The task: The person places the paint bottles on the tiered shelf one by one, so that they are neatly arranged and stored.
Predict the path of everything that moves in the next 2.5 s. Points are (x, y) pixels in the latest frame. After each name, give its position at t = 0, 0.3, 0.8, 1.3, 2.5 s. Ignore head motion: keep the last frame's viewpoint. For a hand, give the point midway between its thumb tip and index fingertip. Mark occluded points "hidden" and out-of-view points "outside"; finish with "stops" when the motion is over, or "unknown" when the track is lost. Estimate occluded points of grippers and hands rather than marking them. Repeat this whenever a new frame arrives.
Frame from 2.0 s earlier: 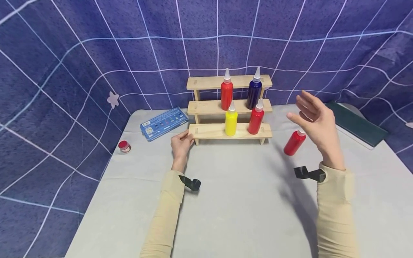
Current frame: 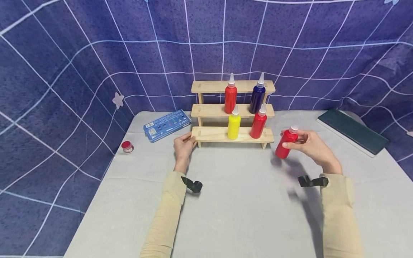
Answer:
red paint squeeze bottle: (286, 143) (276, 141) (251, 140) (225, 136) (208, 125)
right hand: (278, 140) (269, 138) (242, 139) (216, 135) (200, 121)

